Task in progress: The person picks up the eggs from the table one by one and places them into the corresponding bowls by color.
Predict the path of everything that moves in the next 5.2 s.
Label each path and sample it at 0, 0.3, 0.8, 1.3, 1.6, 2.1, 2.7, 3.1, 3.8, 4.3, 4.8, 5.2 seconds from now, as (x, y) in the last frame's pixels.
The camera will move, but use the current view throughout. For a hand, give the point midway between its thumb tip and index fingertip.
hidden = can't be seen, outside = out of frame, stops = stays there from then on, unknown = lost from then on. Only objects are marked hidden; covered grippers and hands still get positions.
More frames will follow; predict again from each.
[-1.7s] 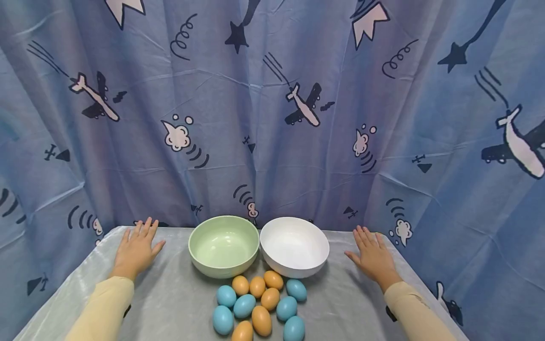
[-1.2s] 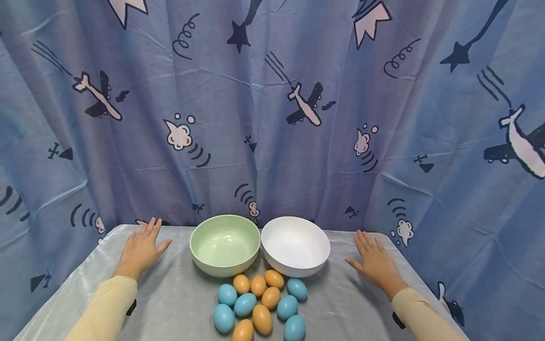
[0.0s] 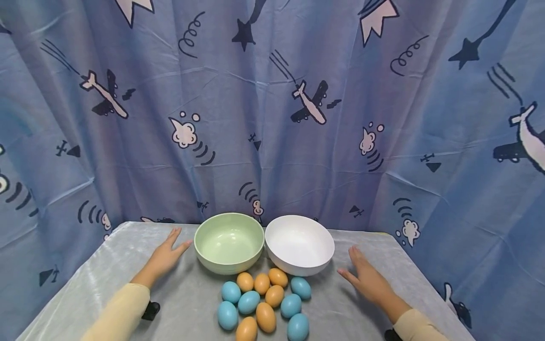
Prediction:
left hand: (196, 232) (197, 232) (201, 233) (203, 234) (204, 235) (204, 237) stops
right hand: (353, 258) (351, 261) (345, 267) (337, 271) (331, 273) (326, 277) (321, 277) (317, 282) (313, 283) (310, 283) (311, 284) (316, 282)

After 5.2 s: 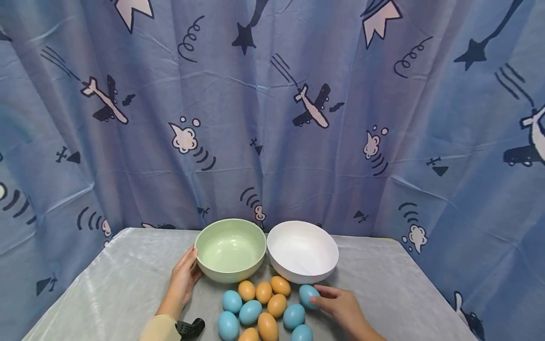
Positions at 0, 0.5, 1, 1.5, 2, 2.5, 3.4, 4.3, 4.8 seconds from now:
blue egg: (309, 296) (308, 291) (306, 279) (303, 264) (299, 253) (295, 247) (291, 245) (288, 248) (288, 250)
right hand: (320, 290) (318, 284) (318, 273) (314, 259) (310, 248) (307, 243) (303, 242) (299, 246) (299, 247)

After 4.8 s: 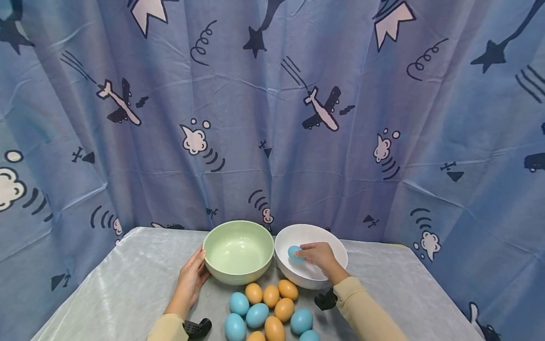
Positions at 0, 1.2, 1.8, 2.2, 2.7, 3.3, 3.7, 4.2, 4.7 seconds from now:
blue egg: (296, 254) (295, 260) (301, 265) stops
right hand: (307, 251) (306, 256) (307, 248) (306, 253) (308, 273) (308, 294) (309, 302) (310, 306) (308, 311)

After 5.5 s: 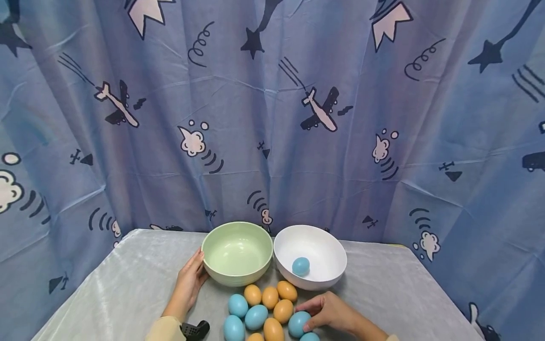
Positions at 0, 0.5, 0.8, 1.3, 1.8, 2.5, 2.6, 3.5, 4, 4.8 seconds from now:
blue egg: (299, 324) (299, 318) (299, 308) (296, 283) (298, 260) (300, 249) (300, 247) (300, 240) (299, 243) (297, 252)
right hand: (308, 316) (308, 309) (307, 300) (305, 276) (308, 254) (310, 244) (310, 242) (311, 237) (310, 240) (309, 249)

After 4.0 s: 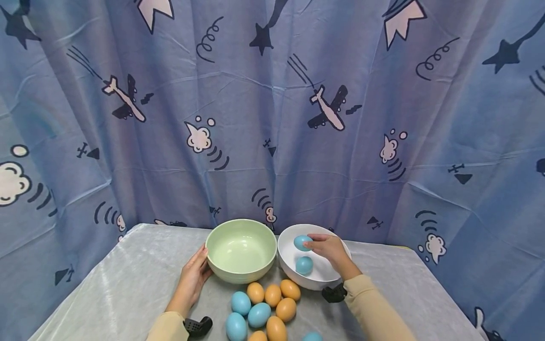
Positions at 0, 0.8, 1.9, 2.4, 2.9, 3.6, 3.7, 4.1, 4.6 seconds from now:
blue egg: (303, 242) (302, 252) (299, 258) stops
right hand: (314, 240) (313, 248) (312, 250) (315, 263) (317, 291) (318, 319) (320, 321) (321, 330) (318, 333)

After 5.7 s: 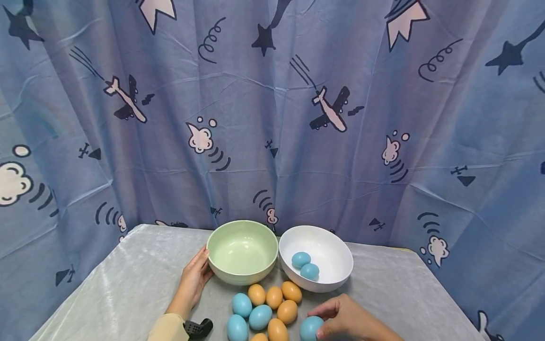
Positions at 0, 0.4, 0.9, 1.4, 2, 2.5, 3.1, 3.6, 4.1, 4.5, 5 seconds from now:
blue egg: (313, 330) (311, 300) (312, 271) (313, 252) (313, 241) (312, 239) (310, 240) (309, 245) (308, 251) stops
right hand: (320, 322) (319, 293) (322, 264) (324, 248) (324, 238) (323, 236) (321, 238) (321, 243) (320, 248) stops

